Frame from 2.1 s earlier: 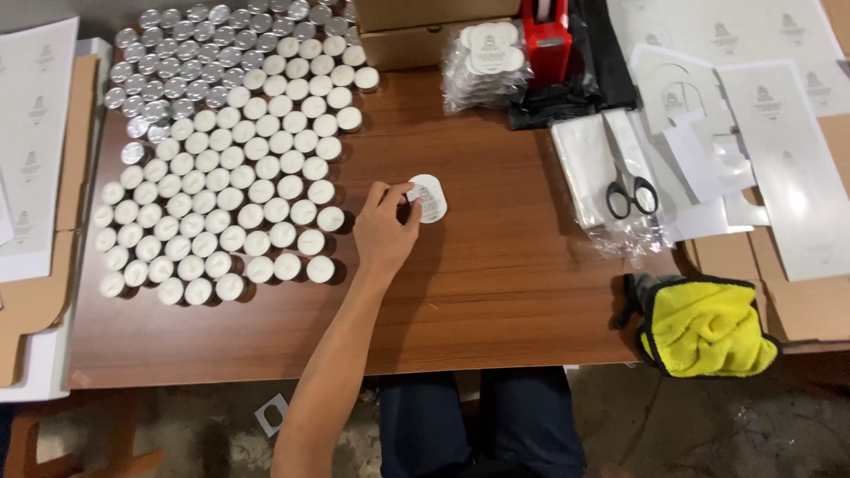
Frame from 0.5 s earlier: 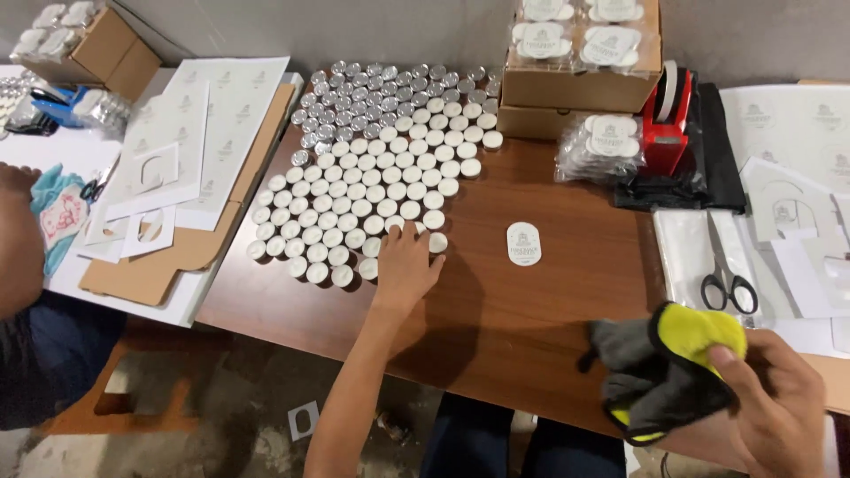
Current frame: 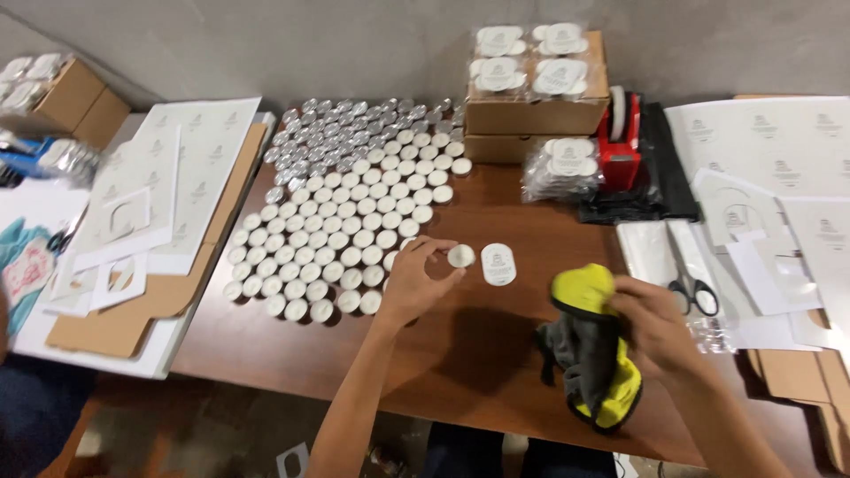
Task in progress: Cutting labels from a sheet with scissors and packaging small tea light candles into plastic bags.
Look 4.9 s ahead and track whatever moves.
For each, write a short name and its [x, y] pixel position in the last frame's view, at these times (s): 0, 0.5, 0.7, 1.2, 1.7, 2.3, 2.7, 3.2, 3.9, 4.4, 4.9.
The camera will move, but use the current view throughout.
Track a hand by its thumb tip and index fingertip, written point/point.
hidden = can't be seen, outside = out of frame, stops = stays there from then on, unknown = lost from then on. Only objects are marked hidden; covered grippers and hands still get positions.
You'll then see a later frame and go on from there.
yellow and gray cloth: [592, 345] [579, 342] [574, 344] [569, 344] [567, 354] [565, 352] [584, 323] [589, 317] [588, 316] [587, 315] [580, 319]
white tea light candle: [461, 255] [528, 261] [526, 266] [522, 267] [525, 271] [523, 275] [464, 261] [516, 250] [494, 242] stops
white tea light candle: [397, 311] [397, 311] [397, 311] [397, 311] [397, 311] [397, 311] [397, 311] [397, 311] [397, 311] [397, 310] [439, 296]
left hand: [463, 271]/[456, 247] [529, 278]/[529, 246] [528, 279]/[528, 252] [523, 282]/[518, 259] [525, 283]/[522, 258] [523, 286]/[521, 261] [464, 272]/[459, 256] [517, 262]/[510, 243] [498, 253]/[487, 234] [415, 301]/[387, 297] [453, 306]/[433, 282]
right hand: [605, 296]/[600, 299] [552, 263]/[536, 255] [549, 272]/[531, 264] [532, 287]/[526, 275] [547, 287]/[530, 280] [547, 285]/[541, 288] [629, 257]/[623, 257] [637, 252]/[633, 252] [637, 253]/[633, 251] [638, 261]/[632, 252] [614, 265]/[597, 258]

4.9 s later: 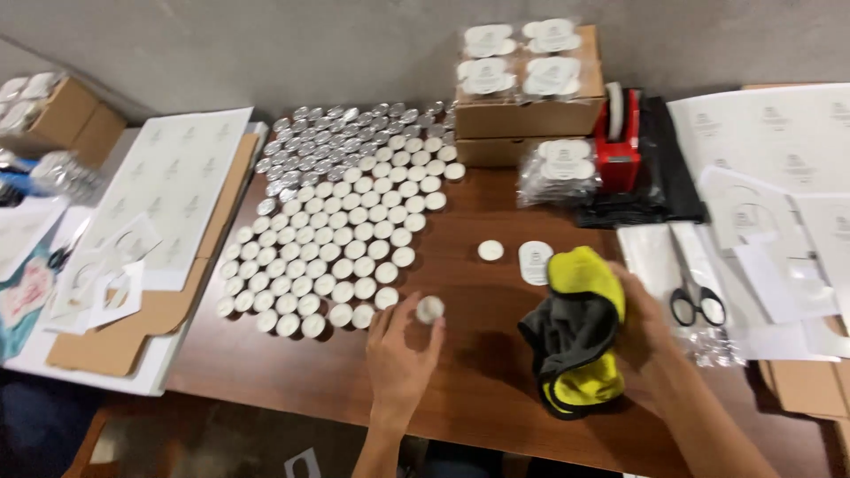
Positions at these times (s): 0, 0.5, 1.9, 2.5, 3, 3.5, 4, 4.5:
yellow and gray cloth: [576, 332] [579, 347] [567, 350] [571, 338] [575, 338] [574, 342] [570, 344] [569, 351]
white tea light candle: [429, 309] [548, 285] [517, 278] [497, 253] [517, 244] stops
white tea light candle: [454, 171] [454, 171] [454, 171] [454, 171] [454, 171] [456, 171] [515, 251] [536, 289]
left hand: [441, 323]/[421, 297] [545, 304]/[548, 279] [519, 305]/[511, 289] [509, 268]/[481, 245] [462, 180]/[445, 173] [455, 181]/[445, 167] [514, 269]/[514, 239] [537, 307]/[542, 274]
right hand: [611, 274]/[594, 267] [557, 292]/[544, 270] [553, 311]/[550, 294] [569, 290]/[572, 268] [613, 265]/[598, 272] [580, 285]/[571, 283] [580, 289]/[571, 288] [550, 299]/[539, 286]

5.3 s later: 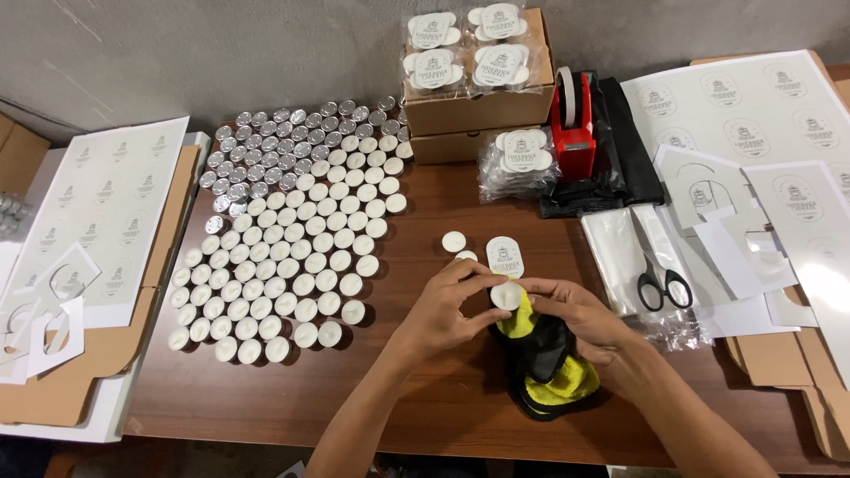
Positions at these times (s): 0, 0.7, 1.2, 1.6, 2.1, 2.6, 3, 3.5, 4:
yellow and gray cloth: [545, 356] [547, 334] [541, 337] [542, 337] [545, 340] [543, 355] stops
white tea light candle: [505, 295] [437, 275] [461, 265] stops
white tea light candle: [396, 203] [396, 203] [396, 203] [396, 203] [406, 202] [502, 295] [499, 294] [504, 297] [503, 302]
left hand: [507, 313]/[507, 278] [441, 288]/[431, 267] [457, 274]/[446, 251] [388, 219]/[395, 197] [398, 210]/[400, 199] [498, 316]/[504, 277] [499, 309]/[506, 274] [502, 312]/[509, 278] [499, 316]/[505, 285]
right hand: [520, 299]/[500, 287] [554, 265]/[548, 260] [533, 272]/[532, 267] [537, 271]/[535, 266] [551, 272]/[537, 264] [520, 296]/[502, 275] [517, 295]/[504, 289] [514, 300]/[500, 291] [514, 293]/[505, 284]

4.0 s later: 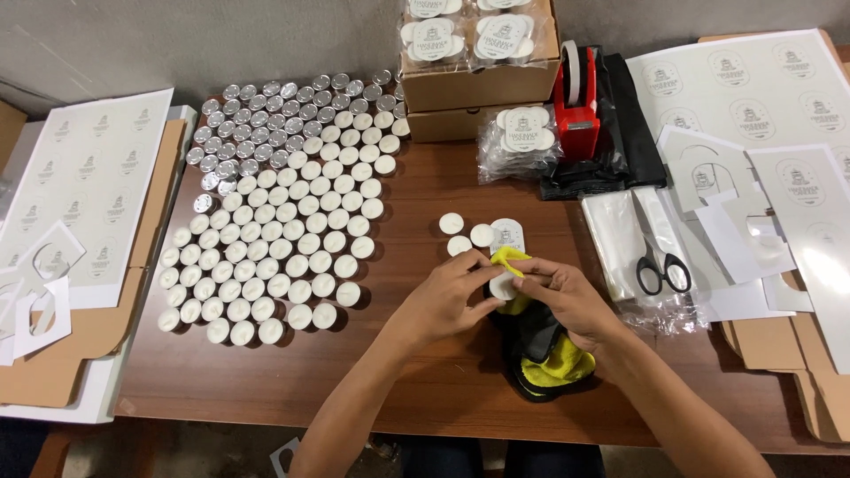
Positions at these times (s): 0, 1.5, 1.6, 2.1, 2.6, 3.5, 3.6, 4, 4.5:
yellow and gray cloth: [542, 337] [729, 383] [726, 383] [752, 402] stops
white tea light candle: [503, 285] [469, 283] stops
left hand: [499, 300]/[505, 269] [482, 291]/[466, 265] [483, 281]/[468, 258] [568, 318]/[566, 301] [638, 289]/[660, 259] [629, 284]/[657, 253] stops
right hand: [514, 277]/[504, 268] [698, 412]/[739, 396] [705, 403]/[739, 383] [683, 343]/[684, 336] [674, 309]/[677, 301] [683, 312]/[680, 317] [685, 314]/[684, 320] [679, 299]/[682, 301] [683, 308]/[682, 334]

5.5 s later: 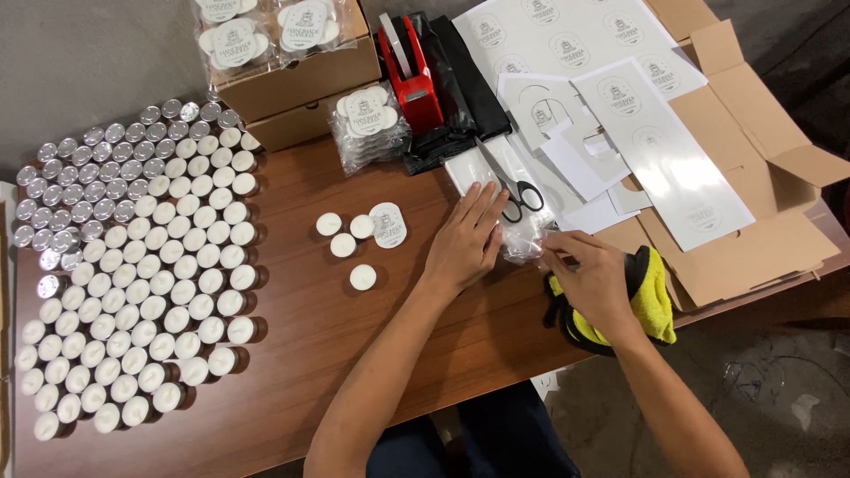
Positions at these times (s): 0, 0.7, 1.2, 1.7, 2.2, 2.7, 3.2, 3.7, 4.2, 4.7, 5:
clear plastic bag: [529, 242] [546, 250] [582, 285] [373, 241] [335, 253] [340, 255] [347, 260] [355, 258] [329, 282] [310, 271] [300, 263]
left hand: [499, 228]/[509, 193] [510, 242]/[505, 192] [498, 257]/[491, 199] [340, 241]/[346, 231] [307, 251]/[310, 247] [317, 249]/[324, 253] [320, 252]/[333, 254] [301, 256]/[338, 248] [285, 270]/[306, 230] [271, 262]/[286, 233] [245, 261]/[265, 232]
right hand: [539, 251]/[538, 247] [585, 264]/[579, 259] [663, 256]/[658, 256] [417, 228]/[421, 206] [371, 244]/[378, 228] [384, 239]/[391, 239] [391, 249]/[379, 240] [383, 260]/[375, 227] [358, 274]/[336, 268] [359, 269]/[349, 257] [362, 295]/[364, 263]

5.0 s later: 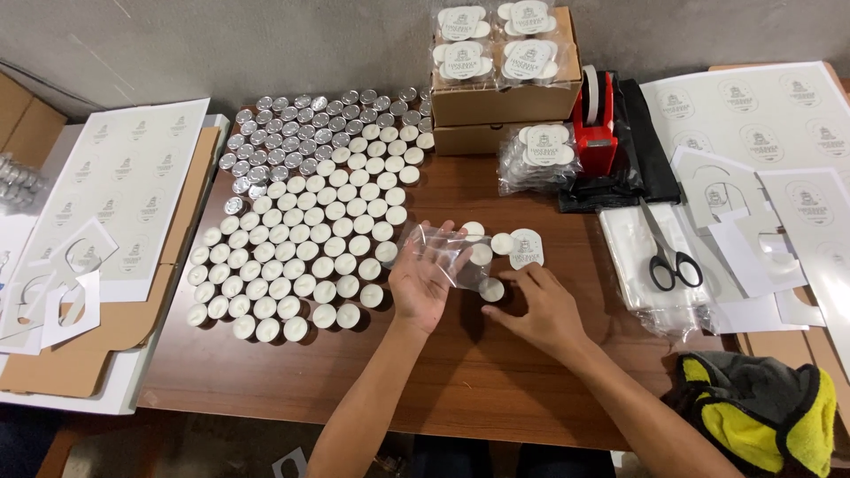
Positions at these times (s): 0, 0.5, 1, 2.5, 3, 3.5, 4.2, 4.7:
white tea light candle: [502, 243] [502, 243] [502, 243] [502, 243] [502, 243] [502, 243] [510, 245] [551, 251]
white tea light candle: [491, 289] [517, 280] [502, 274] [496, 261] [483, 254] [448, 233] [465, 242] [464, 241]
clear plastic bag: [448, 258] [456, 267] [474, 274] [509, 282] [504, 279] [477, 249] [496, 260] [495, 260]
left hand: [408, 240]/[427, 221] [423, 244]/[444, 225] [458, 269]/[466, 238] [489, 273]/[497, 261] [474, 262]/[486, 250] [430, 235]/[452, 227] [444, 245]/[471, 235] [444, 244]/[469, 234]
right hand: [491, 306]/[504, 278] [511, 294]/[523, 265] [501, 295]/[506, 262] [545, 276]/[522, 268] [538, 269]/[520, 262] [508, 270]/[521, 239] [518, 263]/[525, 242] [549, 269]/[560, 241]

